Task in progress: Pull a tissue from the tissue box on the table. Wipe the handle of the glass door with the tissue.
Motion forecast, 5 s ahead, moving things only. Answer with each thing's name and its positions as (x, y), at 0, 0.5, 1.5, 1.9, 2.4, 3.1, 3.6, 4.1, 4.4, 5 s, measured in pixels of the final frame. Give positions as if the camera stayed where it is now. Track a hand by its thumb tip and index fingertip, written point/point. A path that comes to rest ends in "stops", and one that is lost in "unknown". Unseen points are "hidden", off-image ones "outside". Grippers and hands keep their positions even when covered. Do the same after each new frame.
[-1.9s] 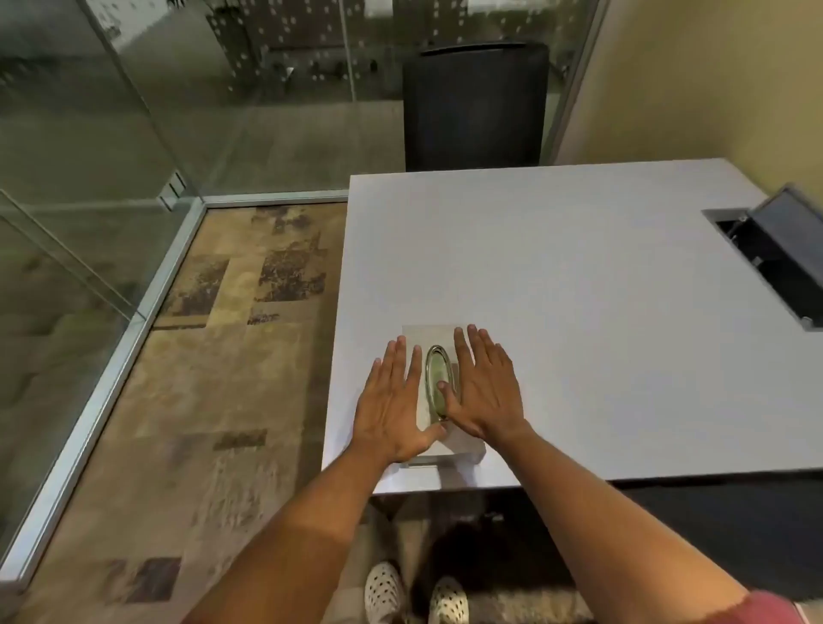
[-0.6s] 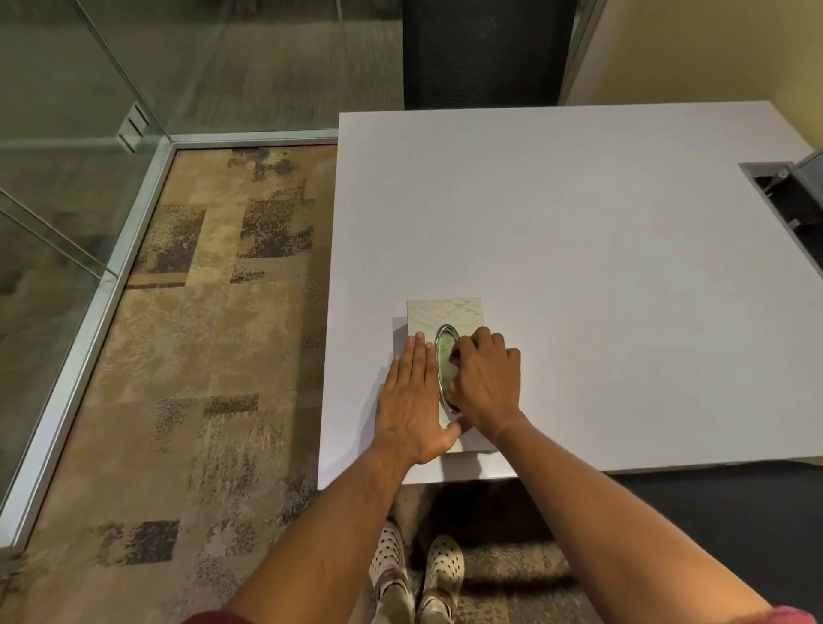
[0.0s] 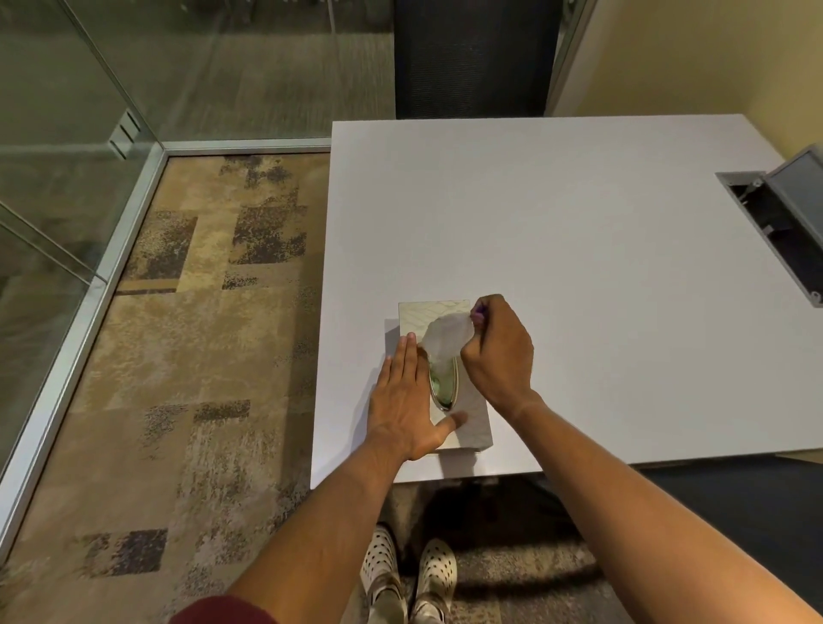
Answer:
white tissue: (446, 340) (453, 314) (403, 275) (268, 294) outside hidden hidden hidden hidden hidden
left hand: (469, 409)/(420, 338) (467, 410)/(425, 340) (360, 339)/(274, 259) (247, 373)/(107, 292) outside unknown
right hand: (477, 322)/(473, 319) (495, 291)/(478, 290) (397, 283)/(394, 253) (288, 334)/(259, 279) outside unknown

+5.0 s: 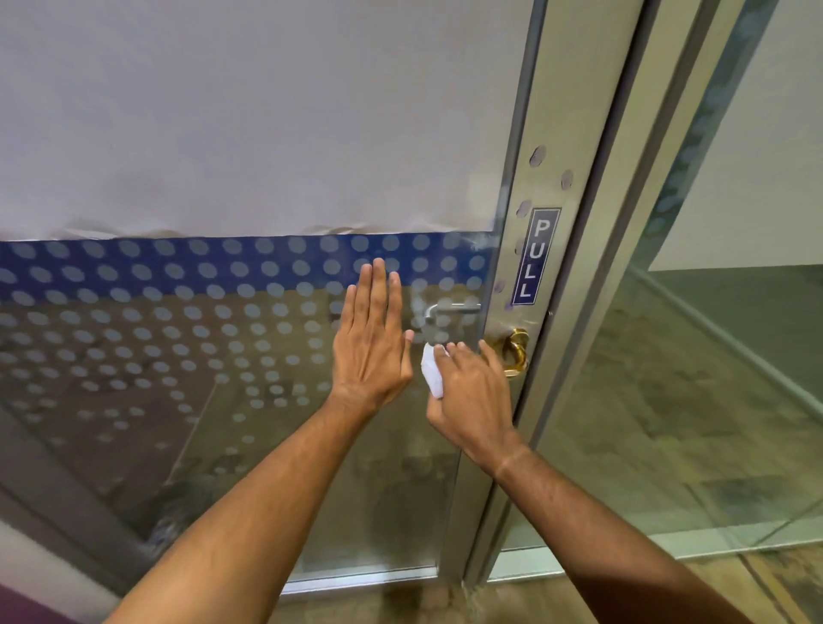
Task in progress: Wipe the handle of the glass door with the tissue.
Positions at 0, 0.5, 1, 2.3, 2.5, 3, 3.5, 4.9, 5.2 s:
white tissue: (433, 369) hidden hidden (506, 372) (508, 371) (515, 366) (521, 373) (509, 330) (515, 329)
left hand: (404, 329)/(385, 269) (405, 306)/(396, 252) (422, 302)/(395, 250) (433, 302)/(403, 254) (434, 303)/(405, 254) (433, 303)/(404, 252) (433, 302)/(405, 252) (441, 302)/(412, 251) (441, 304)/(413, 252)
right hand: (439, 397)/(443, 353) (429, 383)/(432, 342) (450, 394)/(445, 357) (511, 372)/(504, 353) (513, 370)/(509, 349) (521, 351)/(519, 339) (515, 360)/(516, 347) (513, 349)/(505, 333) (517, 344)/(512, 330)

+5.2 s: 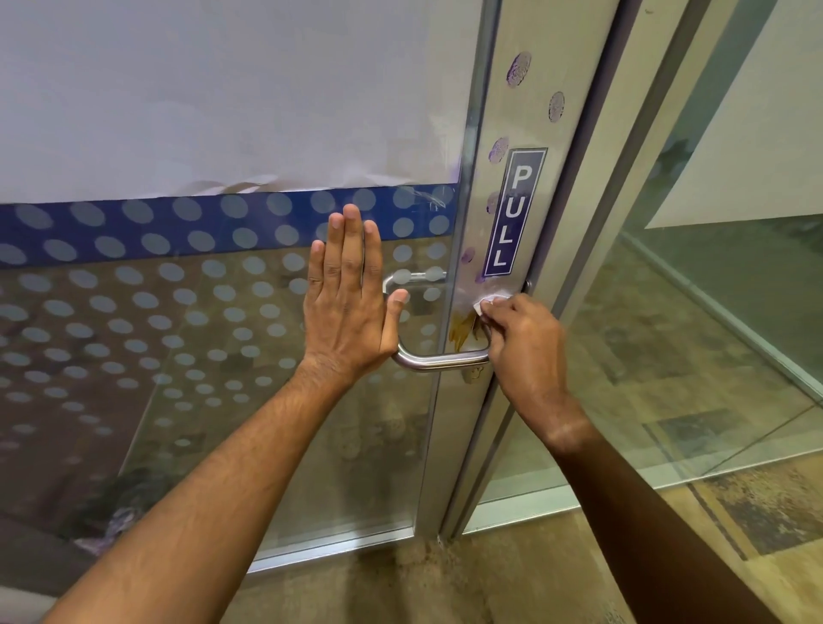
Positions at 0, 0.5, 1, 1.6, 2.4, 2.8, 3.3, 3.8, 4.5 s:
white tissue: (487, 304) (477, 314) (478, 310) (475, 311) (500, 324) (499, 339) (463, 320) (483, 314) (448, 321)
right hand: (490, 322)/(484, 305) (478, 335)/(477, 317) (496, 347)/(484, 313) (486, 327)/(486, 311) (501, 323)/(508, 318) (501, 335)/(502, 326) (476, 333)/(474, 321) (522, 331)/(493, 313) (463, 325)/(459, 319)

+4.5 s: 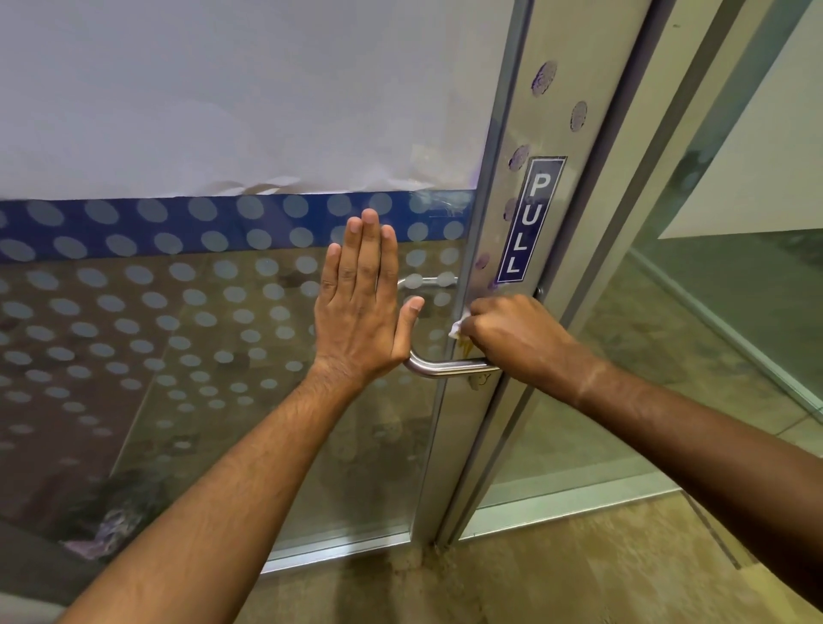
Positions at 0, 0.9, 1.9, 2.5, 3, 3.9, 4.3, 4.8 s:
white tissue: (459, 327) (490, 396) (469, 318) (466, 348) (465, 343) (501, 370) (481, 345) (518, 334)
right hand: (474, 331)/(469, 325) (494, 398)/(501, 382) (426, 367)/(461, 320) (430, 393)/(444, 367) (434, 385)/(454, 347) (501, 383)/(495, 367) (477, 357)/(495, 342) (508, 345)/(528, 318)

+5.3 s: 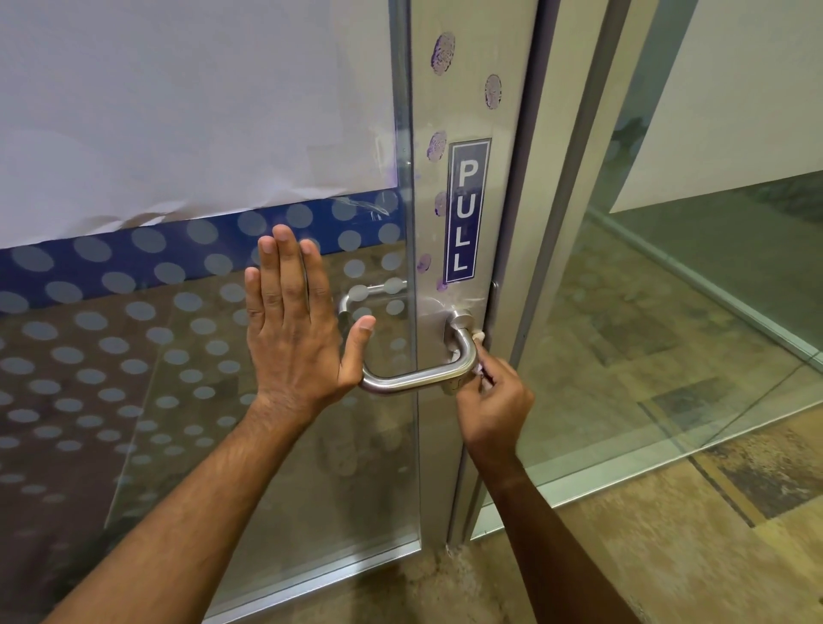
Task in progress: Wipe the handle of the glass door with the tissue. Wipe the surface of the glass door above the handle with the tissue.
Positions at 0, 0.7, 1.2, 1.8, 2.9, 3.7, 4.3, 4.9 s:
white tissue: (480, 354) (495, 348) (476, 327) (426, 352) (422, 344) (481, 336) (481, 332) (516, 169)
left hand: (362, 299)/(287, 235) (362, 302)/(286, 234) (367, 301)/(290, 234) (366, 302)/(291, 235) (371, 302)/(298, 236) (372, 306)/(297, 237) (372, 310)/(298, 232) (366, 201)/(263, 82)
right hand: (476, 371)/(473, 343) (490, 351)/(498, 319) (467, 363)/(477, 333) (425, 382)/(428, 350) (414, 393)/(421, 344) (474, 364)/(484, 340) (475, 353)/(472, 329) (520, 213)/(531, 152)

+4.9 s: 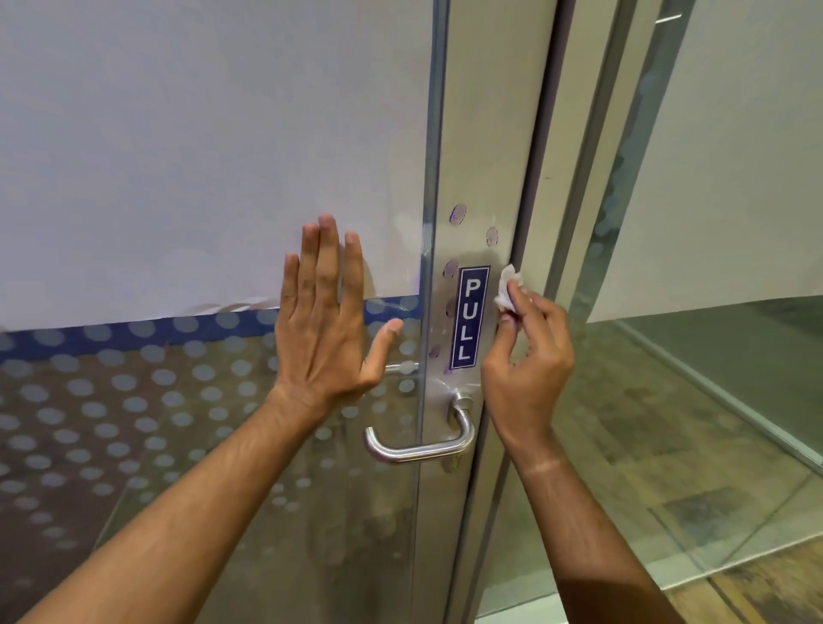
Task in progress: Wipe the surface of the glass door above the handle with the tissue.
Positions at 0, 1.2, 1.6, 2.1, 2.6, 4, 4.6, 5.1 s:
white tissue: (508, 289) (475, 216) (467, 221) (477, 217) (462, 206) (446, 271) (450, 230) (444, 250)
left hand: (394, 304)/(336, 227) (390, 273)/(332, 194) (390, 276)/(333, 197) (391, 276)/(333, 196) (386, 274)/(333, 196) stops
right hand: (510, 321)/(518, 279) (469, 249)/(481, 202) (417, 275)/(480, 214) (405, 262)/(483, 203) (397, 261)/(468, 196) (412, 321)/(454, 259) (406, 283)/(458, 224) (405, 302)/(453, 241)

